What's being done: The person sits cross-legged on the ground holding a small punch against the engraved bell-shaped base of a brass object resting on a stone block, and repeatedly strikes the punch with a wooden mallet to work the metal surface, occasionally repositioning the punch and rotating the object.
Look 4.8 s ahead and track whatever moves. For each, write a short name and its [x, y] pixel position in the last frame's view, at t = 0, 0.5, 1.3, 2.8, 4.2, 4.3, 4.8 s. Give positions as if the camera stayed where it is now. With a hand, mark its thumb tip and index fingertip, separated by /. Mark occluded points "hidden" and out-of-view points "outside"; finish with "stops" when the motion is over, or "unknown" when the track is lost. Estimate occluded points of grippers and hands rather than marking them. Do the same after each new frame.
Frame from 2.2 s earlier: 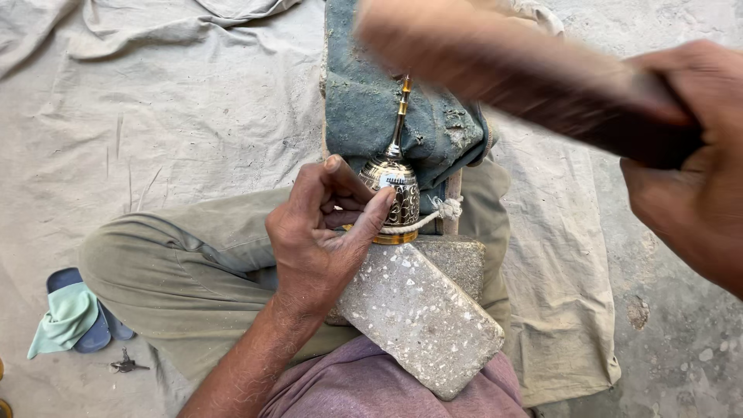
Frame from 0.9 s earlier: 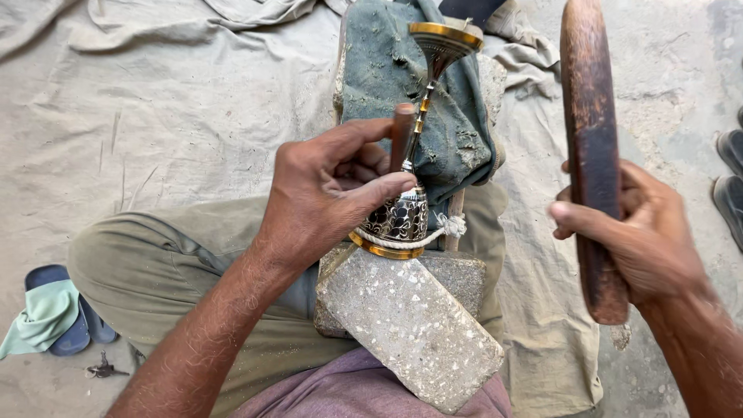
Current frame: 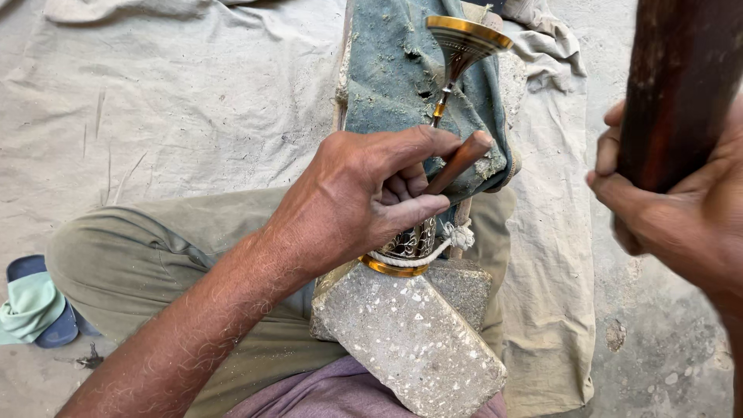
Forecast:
dark wooden mallet stick: [679, 70] [684, 108] [682, 112] [712, 136] [655, 269] [576, 250] [575, 236]
small brown engraving punch: [455, 166] [456, 163] [448, 163] [436, 184] [473, 252] [471, 251] [471, 243]
left hand: [442, 210]/[463, 143] [443, 208]/[464, 135] [433, 210]/[454, 134] [425, 229]/[446, 162] [446, 276]/[484, 235] [443, 270]/[476, 234] [449, 269]/[488, 225]
right hand: [592, 174]/[597, 136] [597, 174]/[612, 133] [591, 180]/[620, 132] [627, 208]/[626, 189] [573, 298]/[589, 283] [567, 294]/[580, 282] [579, 291]/[592, 276]

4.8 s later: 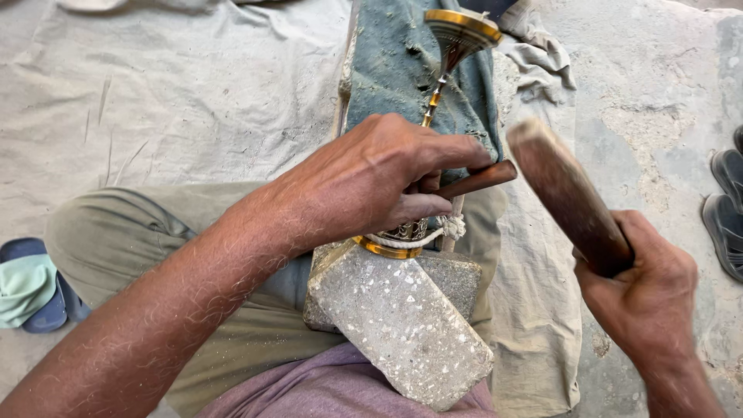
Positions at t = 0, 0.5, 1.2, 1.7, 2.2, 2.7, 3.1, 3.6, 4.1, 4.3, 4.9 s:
dark wooden mallet stick: [571, 197] [575, 180] [666, 147] [674, 187] [671, 194] [687, 223] [708, 182] [681, 112] [689, 99] [681, 188] [582, 179]
small brown engraving punch: [472, 182] [473, 170] [467, 157] [456, 158] [446, 157] [450, 140] [441, 135] [463, 150] [436, 128] [455, 156] [470, 176]
left hand: [451, 211]/[489, 162] [450, 203]/[490, 146] [444, 196]/[482, 130] [440, 195]/[474, 126] [432, 191]/[467, 127] [438, 182]/[460, 116] [440, 176]/[437, 125] [456, 185]/[469, 123] [430, 176]/[443, 114] [443, 198]/[469, 139] [448, 210]/[491, 153]
right hand: [576, 253]/[588, 235] [568, 220]/[591, 197] [566, 194]/[587, 168] [589, 218]/[610, 194] [593, 223]/[613, 205] [618, 214]/[652, 184] [649, 181]/[693, 135] [655, 197]/[677, 164] [606, 176]/[637, 143] [609, 188]/[649, 159] [594, 222]/[609, 207]

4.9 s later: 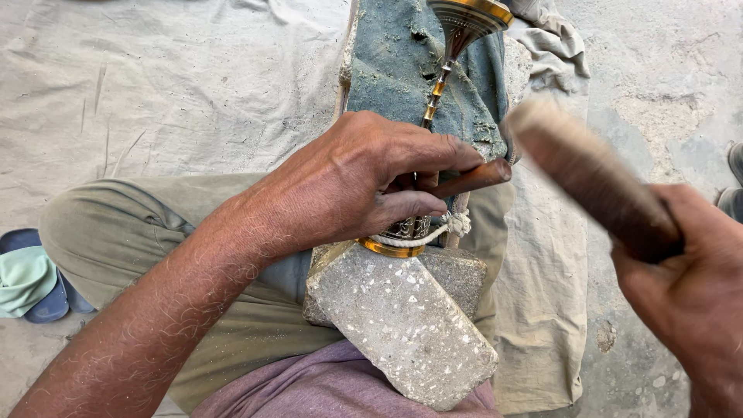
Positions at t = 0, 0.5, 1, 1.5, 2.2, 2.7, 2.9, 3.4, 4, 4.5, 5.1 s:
dark wooden mallet stick: [594, 180] [608, 179] [511, 229] [509, 241] [614, 213] [575, 198] [616, 191] [652, 195] [555, 181] [620, 183] [634, 189]
small brown engraving punch: [468, 181] [461, 190] [291, 308] [254, 278] [454, 209] [491, 244] [487, 242] [489, 241] [479, 234] [483, 235] [433, 226]
left hand: [442, 219]/[492, 156] [454, 222]/[493, 159] [286, 332]/[300, 312] [268, 294]/[266, 263] [465, 237]/[465, 190] [491, 261]/[504, 222] [487, 265]/[496, 216] [481, 266]/[499, 220] [471, 258]/[486, 208] [472, 260]/[498, 208] [451, 253]/[447, 200]
right hand: [606, 227]/[624, 212] [597, 242]/[605, 224] [473, 258]/[485, 234] [476, 266]/[486, 243] [557, 264]/[583, 227] [598, 291]/[623, 250] [612, 292]/[639, 251] [607, 280]/[635, 253] [576, 277]/[611, 234] [579, 276]/[609, 238] [594, 280]/[628, 248]

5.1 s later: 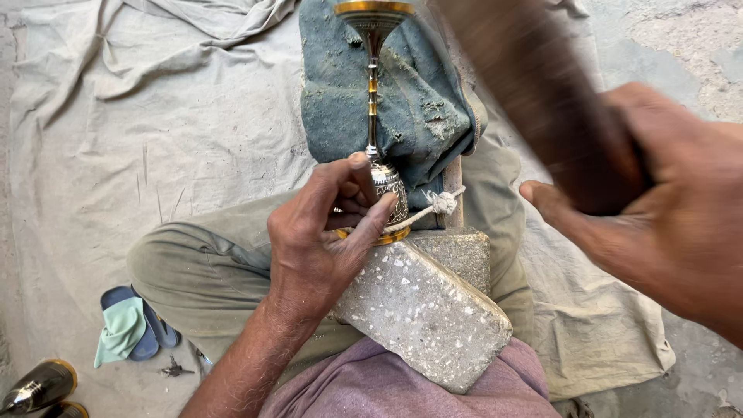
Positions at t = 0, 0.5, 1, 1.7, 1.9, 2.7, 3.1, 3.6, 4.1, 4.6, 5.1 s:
dark wooden mallet stick: [540, 93] [382, 81] [558, 118] [474, 56] [547, 27] [449, 92] [480, 54] [432, 93] [441, 83] [562, 61] [485, 98]
small brown engraving punch: [365, 182] [373, 187] [361, 156] [371, 139] [375, 142] [376, 140] [377, 139] [380, 143] [385, 147] [398, 144] [399, 137]
left hand: [393, 203]/[367, 154] [391, 205]/[369, 164] [387, 187]/[363, 136] [401, 169]/[374, 128] [399, 172]/[374, 120] [394, 168]/[378, 118] [392, 168]/[377, 115] [396, 169]/[384, 121] [397, 175]/[384, 122] [411, 180]/[397, 133] [416, 174]/[404, 122]
right hand: [531, 195]/[555, 154] [497, 165]/[529, 108] [522, 186]/[546, 131] [612, 115]/[596, 60] [587, 107]/[574, 47] [569, 118]/[554, 67] [558, 123]/[544, 83] [558, 123]/[544, 73] [571, 135]/[559, 83] [569, 135]/[559, 103] [552, 175]/[559, 140]

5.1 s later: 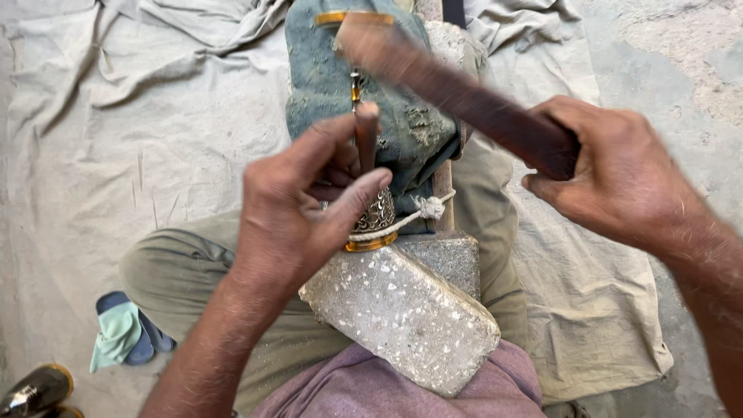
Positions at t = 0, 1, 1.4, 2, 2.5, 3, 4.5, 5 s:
dark wooden mallet stick: [462, 99] [523, 136] [601, 142] [607, 131] [570, 116] [518, 141] [515, 158] [591, 149]
small brown engraving punch: [367, 139] [428, 153] [428, 153] [424, 149] [421, 143] [414, 143] [413, 160] [423, 158]
left hand: [386, 177]/[371, 124] [416, 187]/[438, 129] [416, 190]/[436, 131] [412, 184]/[434, 123] [411, 178]/[432, 114] [402, 180]/[416, 117] [401, 191]/[412, 144] [412, 193]/[425, 141]
right hand: [532, 177]/[538, 141] [531, 216]/[532, 191] [537, 204]/[543, 182] [537, 191]/[549, 164] [543, 191]/[553, 166] [554, 205]/[559, 179] [541, 219]/[547, 202] [531, 221]/[548, 198]

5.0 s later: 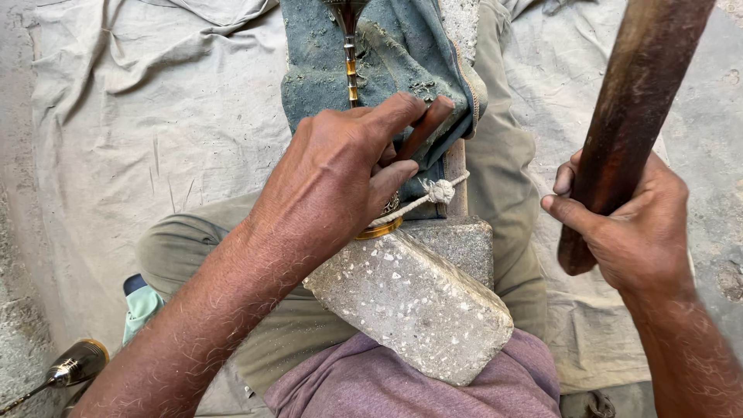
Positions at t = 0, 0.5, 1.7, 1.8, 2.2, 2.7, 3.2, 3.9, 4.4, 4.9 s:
dark wooden mallet stick: [629, 116] [562, 127] [599, 211] [603, 183] [584, 123] [738, 84] [667, 114] [591, 148] outside [569, 163]
small brown engraving punch: [423, 131] [432, 141] [392, 147] [378, 143] [402, 137] [404, 132] [408, 136] [410, 144] [403, 132] [222, 125]
left hand: [411, 173]/[424, 111] [420, 183]/[441, 126] [405, 187]/[388, 134] [395, 185]/[368, 155] [409, 178]/[396, 116] [408, 174]/[403, 111] [406, 173]/[405, 112] [401, 179]/[403, 121] [406, 172]/[399, 110] [253, 159]/[213, 124]
right hand: [553, 203]/[574, 176] [565, 216]/[577, 180] [554, 250]/[575, 214] [566, 243]/[594, 196] [625, 216]/[641, 131] [634, 185]/[648, 114] [621, 195]/[643, 110] [624, 217]/[639, 169] [670, 150]/outside [549, 221]/[579, 178]

